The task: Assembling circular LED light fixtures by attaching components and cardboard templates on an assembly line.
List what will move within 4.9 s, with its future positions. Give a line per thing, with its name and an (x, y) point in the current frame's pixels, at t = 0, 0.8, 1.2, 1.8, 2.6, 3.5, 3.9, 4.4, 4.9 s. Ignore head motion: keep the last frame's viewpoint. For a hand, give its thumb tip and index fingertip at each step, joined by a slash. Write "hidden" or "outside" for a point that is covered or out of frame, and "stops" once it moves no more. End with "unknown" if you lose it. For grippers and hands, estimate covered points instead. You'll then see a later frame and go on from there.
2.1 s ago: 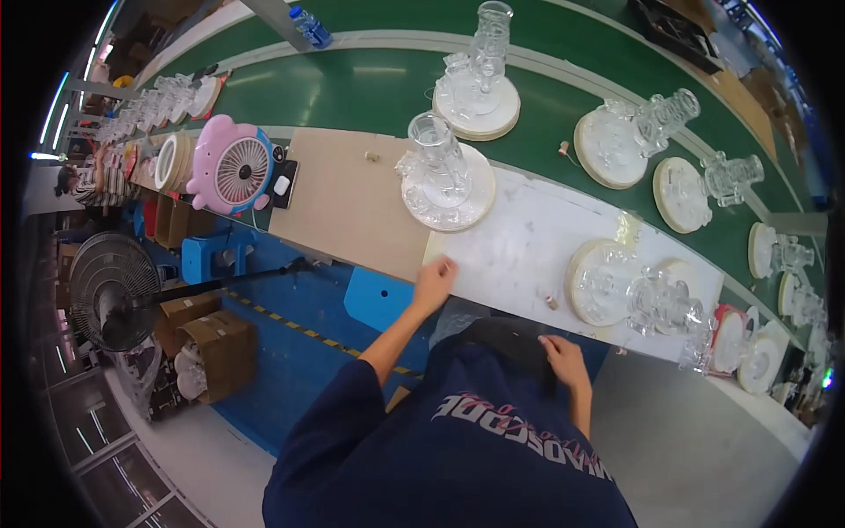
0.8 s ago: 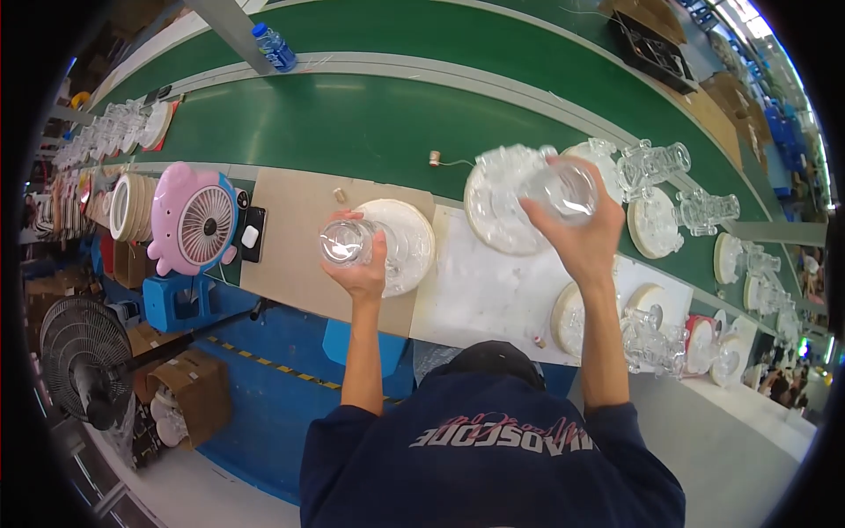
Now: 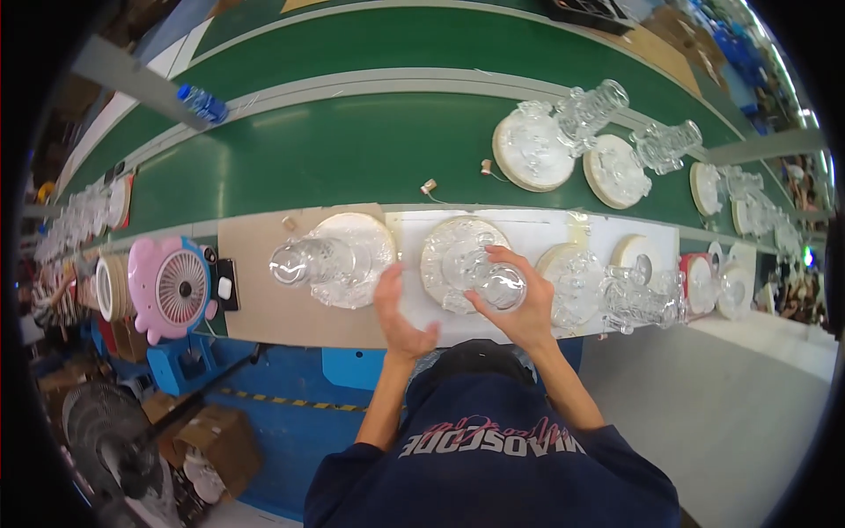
clear tower light fixture on round white base: (549, 137) (560, 141) (548, 139) (558, 181) (575, 242) (570, 257) stops
clear tower light fixture on round white base: (584, 288) (584, 288) (584, 288) (584, 288) (607, 319) (590, 340) (585, 350) (581, 349) (621, 342)
white ring-shaped base: (636, 263) (636, 263) (636, 263) (636, 263) (636, 263) (636, 263) (636, 263) (651, 260) (659, 253)
left hand: (437, 316)/(393, 276) (495, 293)/(487, 251) (481, 287)/(462, 241) (637, 333)/(655, 282) (664, 347)/(676, 323) (634, 373)/(645, 352) (629, 391)/(630, 372) (616, 391)/(616, 368) (654, 375)/(664, 350)
right hand: (470, 293)/(493, 258) (577, 102)/(616, 82) (572, 114)/(597, 91) (586, 162)/(613, 129) (598, 235)/(617, 197) (636, 302)/(646, 294) (582, 313)/(584, 297) (614, 278)/(621, 264) (627, 270)/(630, 260)

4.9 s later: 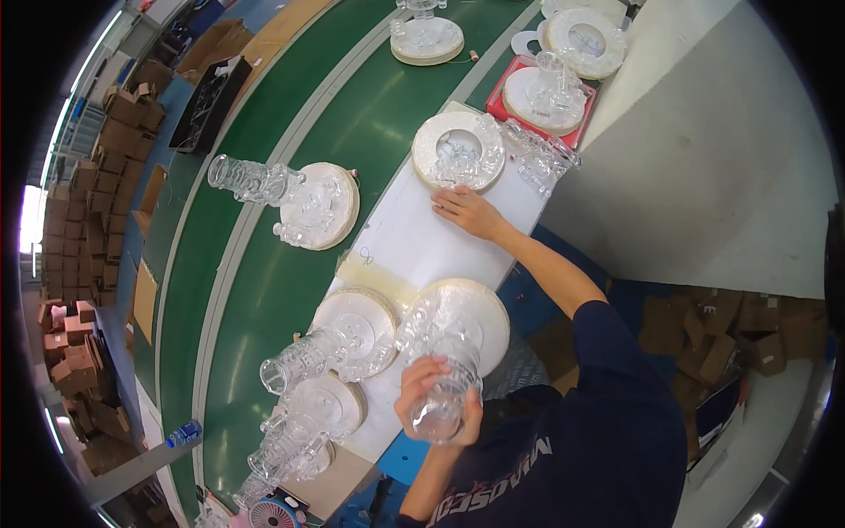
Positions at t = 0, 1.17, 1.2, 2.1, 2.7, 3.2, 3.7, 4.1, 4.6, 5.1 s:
clear tower light fixture on round white base: (338, 341) (338, 341) (338, 341) (354, 362) (371, 379) (373, 386) (370, 401) stops
clear tower light fixture on round white base: (454, 346) (443, 281) (443, 281) (443, 281) (443, 281) (443, 281) (443, 281) (443, 281) (443, 281) hidden
clear tower light fixture on round white base: (298, 199) (298, 199) (298, 199) (313, 237) (321, 288) (318, 303) (310, 329) (313, 366) (313, 366) hidden
white ring-shaped base: (458, 152) (436, 176) (436, 176) (436, 176) (436, 176) (436, 176) (436, 176) (436, 176) hidden hidden
left hand: (477, 386)/(426, 381) (460, 318)/(398, 309) (450, 338)/(381, 337) (356, 353)/(326, 350) (376, 384)/(351, 376) (377, 390)/(346, 381) (374, 413)/(322, 401) (431, 495)/(441, 487) (532, 507)/(528, 499) (504, 525)/(499, 517)
right hand: (450, 216)/(439, 205) (393, 130)/(384, 105) (336, 123)/(325, 94) (307, 203)/(268, 175) (318, 255)/(276, 242) (296, 270)/(254, 266) (294, 278)/(242, 276) (131, 443)/(109, 417) outside outside

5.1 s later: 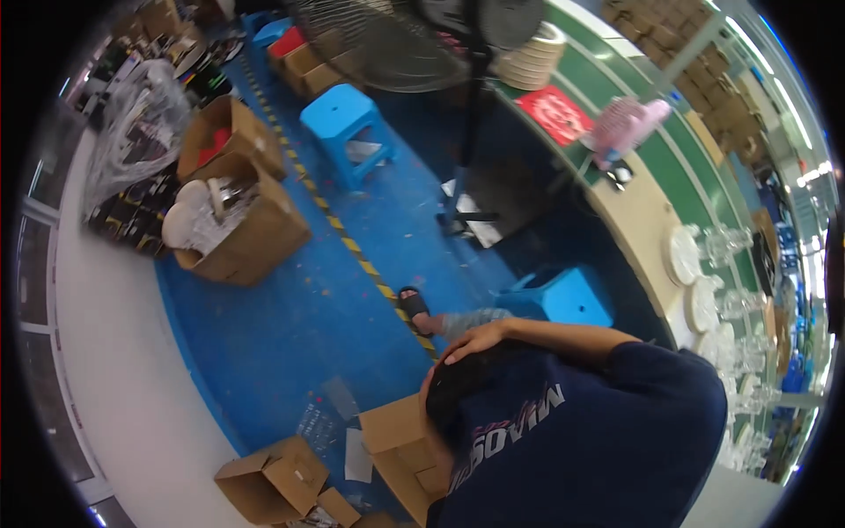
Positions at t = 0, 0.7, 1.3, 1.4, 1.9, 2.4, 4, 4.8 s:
left hand: (418, 396)/(426, 388) (304, 233)/(320, 232) (329, 122)/(333, 129) (350, 110)/(354, 119) (346, 120)/(347, 134) (376, 56)/(377, 72) (349, 44)/(349, 52) (373, 84)/(371, 86)
right hand: (447, 362)/(443, 362) (330, 222)/(341, 239) (406, 218)/(406, 219) (399, 233)/(396, 234) (365, 203)/(362, 207) (411, 74)/(410, 83) (295, 142)/(298, 143) (208, 223)/(199, 235)

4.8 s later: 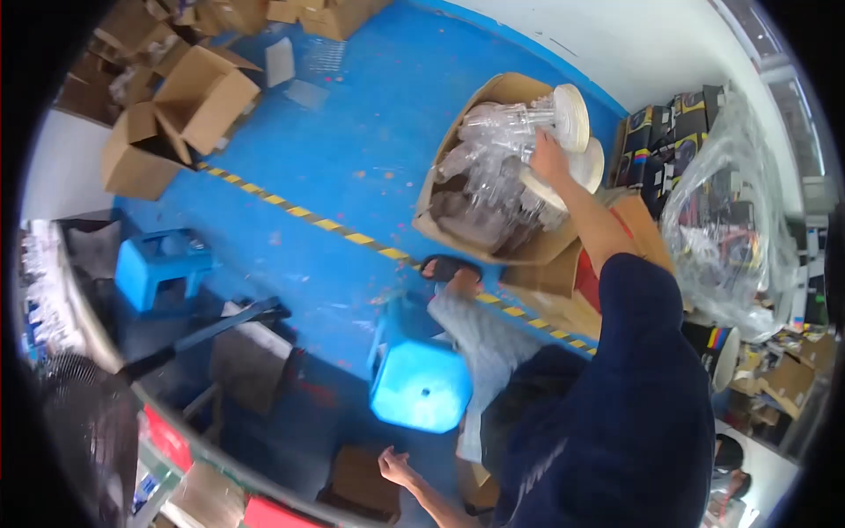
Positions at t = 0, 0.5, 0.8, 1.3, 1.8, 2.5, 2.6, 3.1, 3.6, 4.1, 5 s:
clear tower light fixture on round white base: (544, 121) (552, 125) (574, 117) (598, 168) outside outside outside outside outside outside outside
left hand: (386, 447)/(392, 442) (407, 349)/(413, 351) (395, 400)/(401, 396) (370, 424)/(370, 416) outside outside outside outside outside outside outside
right hand: (537, 157)/(538, 135) (554, 125)/(547, 111) (571, 121)/(566, 100) (591, 171)/(582, 117) outside outside outside outside outside outside outside

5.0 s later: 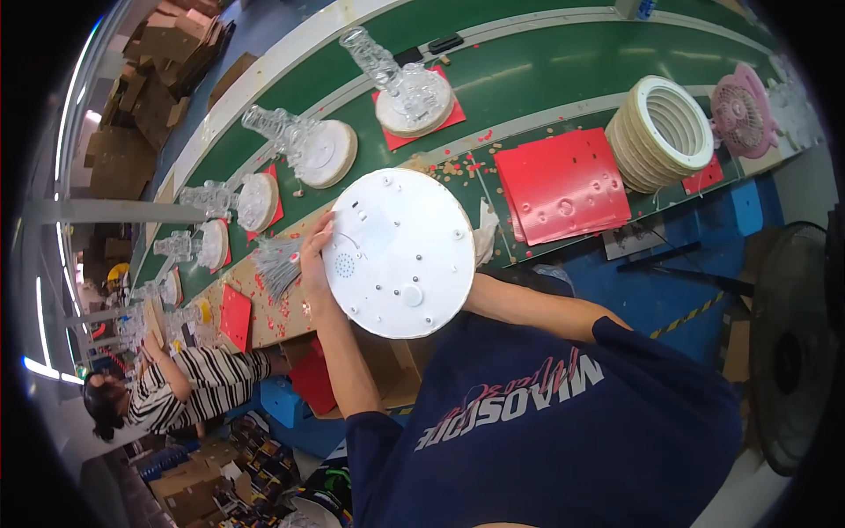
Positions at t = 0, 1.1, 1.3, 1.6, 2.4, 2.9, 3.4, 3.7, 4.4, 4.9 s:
clear tower light fixture on round white base: (399, 253) (433, 217) (439, 213) (435, 195) (444, 225) (462, 222) (450, 230) (452, 220) (455, 225) (450, 227)
left hand: (327, 233)/(334, 213) (388, 129)/(429, 128) (384, 128)/(418, 132) (342, 154)/(371, 145) (316, 250)/(359, 226) (346, 236)/(383, 231) (393, 258)/(376, 262) (413, 253)/(404, 271) (392, 245)/(400, 269) (383, 276)/(385, 259)
right hand: (431, 230)/(394, 224) (461, 267)/(427, 224) (394, 301)/(396, 229) (444, 277)/(419, 252) (437, 305)/(409, 259) (452, 303)/(422, 251) (468, 311)/(421, 271) (469, 305)/(422, 264) (441, 307)/(416, 266) (493, 230)/(517, 174)

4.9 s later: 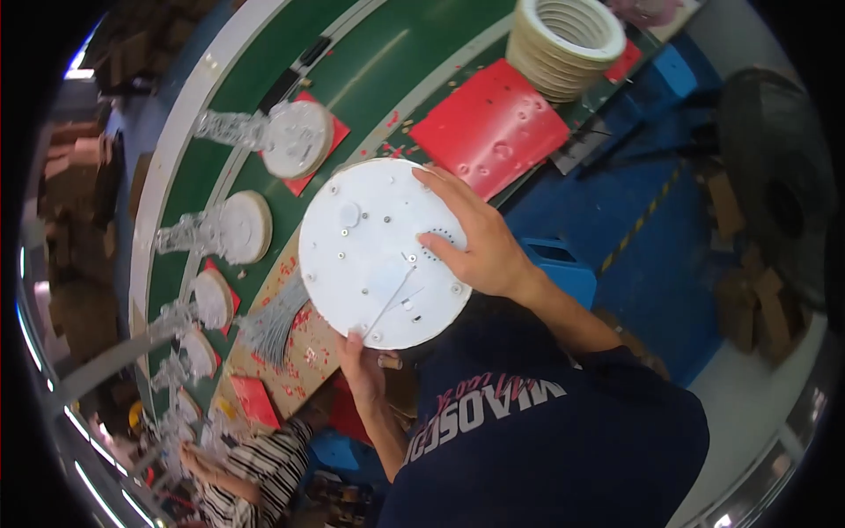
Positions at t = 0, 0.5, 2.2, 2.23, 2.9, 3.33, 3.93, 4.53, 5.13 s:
red and brown cardboard template: (488, 129) (483, 132) (396, 234) (396, 234) (408, 243) (417, 240) (405, 239) (413, 243) (409, 230)
left hand: (351, 328)/(346, 306) (357, 342)/(344, 320) (380, 313)/(364, 277) (381, 314)/(364, 278) (396, 322)/(380, 286) (392, 299)/(378, 275) (387, 308)/(369, 271) (413, 275)/(374, 234) (410, 272)/(377, 230)
right hand: (427, 241)/(423, 172) (501, 147)/(536, 120) (425, 158)/(403, 132) (423, 158)/(401, 132) (441, 193)/(409, 150) (443, 195)/(423, 145) (448, 318)/(408, 279) (439, 214)/(413, 139) (499, 255)/(474, 216)

